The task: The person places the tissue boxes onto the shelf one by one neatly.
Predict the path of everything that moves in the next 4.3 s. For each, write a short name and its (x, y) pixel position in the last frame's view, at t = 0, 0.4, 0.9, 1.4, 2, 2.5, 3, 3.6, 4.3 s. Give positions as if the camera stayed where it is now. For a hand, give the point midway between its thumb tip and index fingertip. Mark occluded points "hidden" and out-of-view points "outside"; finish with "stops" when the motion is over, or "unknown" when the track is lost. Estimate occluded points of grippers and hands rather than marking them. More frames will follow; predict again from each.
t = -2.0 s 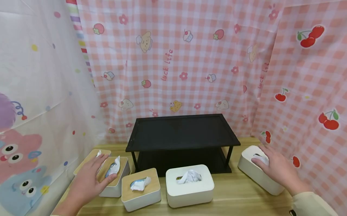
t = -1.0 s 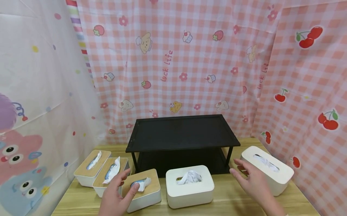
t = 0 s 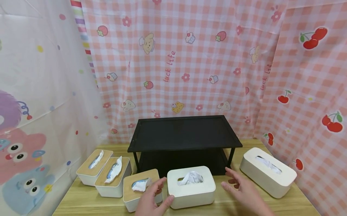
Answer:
white tissue box: (191, 187) (191, 187) (191, 187) (191, 186) (191, 187) (191, 186) (192, 185) (191, 172) (183, 165)
left hand: (170, 182) (173, 183) (173, 186) (173, 185) (172, 183) (171, 182) (173, 180) (173, 166) (169, 164)
right hand: (220, 173) (215, 177) (209, 181) (208, 178) (210, 176) (210, 176) (211, 175) (209, 164) (201, 162)

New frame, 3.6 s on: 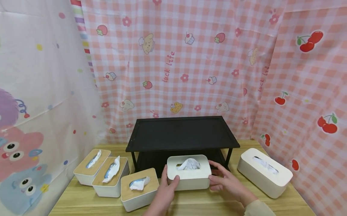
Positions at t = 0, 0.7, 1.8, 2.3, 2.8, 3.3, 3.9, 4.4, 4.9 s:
white tissue box: (189, 172) (181, 165) (167, 164) (160, 162) (158, 162) stops
left hand: (172, 166) (167, 164) (156, 163) (154, 163) unknown
right hand: (207, 164) (199, 162) (185, 159) (178, 158) (175, 159) (174, 159) (176, 160) (189, 160) (202, 163)

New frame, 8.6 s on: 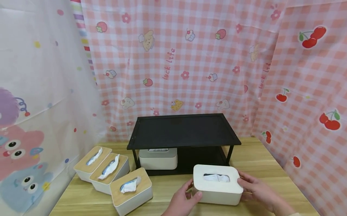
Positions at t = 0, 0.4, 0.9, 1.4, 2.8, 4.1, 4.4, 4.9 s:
white tissue box: (218, 184) (205, 187) (198, 187) (197, 187) (202, 174) (201, 167) (200, 162) (200, 159)
left hand: (196, 181) (185, 183) (178, 184) (176, 180) (181, 165) (182, 165) (183, 162) (186, 160)
right hand: (233, 173) (223, 177) (217, 176) (216, 177) (220, 166) (218, 166) (217, 163) (215, 160)

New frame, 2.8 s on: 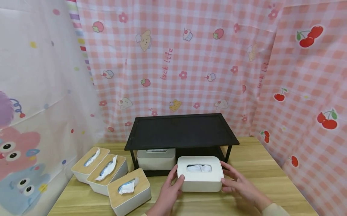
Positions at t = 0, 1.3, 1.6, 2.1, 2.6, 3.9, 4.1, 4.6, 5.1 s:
white tissue box: (200, 174) (200, 167) (199, 162) (198, 159) stops
left hand: (179, 165) (180, 165) (182, 163) (184, 160) (184, 158) (187, 163) (185, 166) (175, 183) (139, 180)
right hand: (218, 166) (216, 166) (215, 163) (214, 161) (212, 158) (212, 160) (210, 162) (197, 168) (180, 172)

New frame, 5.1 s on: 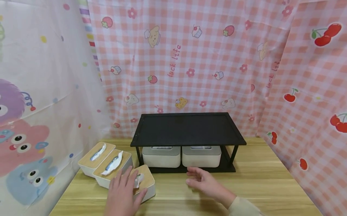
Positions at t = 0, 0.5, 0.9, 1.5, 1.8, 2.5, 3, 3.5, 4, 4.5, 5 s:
tissue box with wooden lid: (136, 187) (137, 187) (142, 186) (164, 187) (175, 188) (178, 188) (178, 188) (179, 187) stops
left hand: (144, 176) (132, 181) (136, 180) (158, 180) (167, 180) (163, 179) (162, 180) (162, 178) stops
right hand: (185, 171) (176, 176) (174, 178) (182, 177) (190, 177) (196, 179) (195, 177) (194, 175) (195, 172) stops

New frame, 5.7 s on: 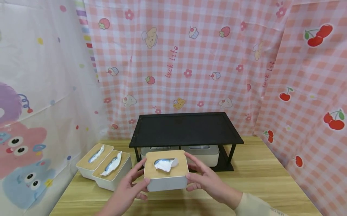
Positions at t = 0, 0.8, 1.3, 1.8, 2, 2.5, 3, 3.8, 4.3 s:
tissue box with wooden lid: (166, 170) (161, 139) (159, 134) (156, 129) (155, 128) (152, 127) stops
left hand: (149, 163) (146, 132) (144, 131) (140, 125) (135, 122) (131, 121) (131, 121) (130, 124) (129, 127)
right hand: (184, 159) (179, 128) (177, 128) (173, 127) (172, 126) (169, 126) (167, 127) (167, 129) (167, 132)

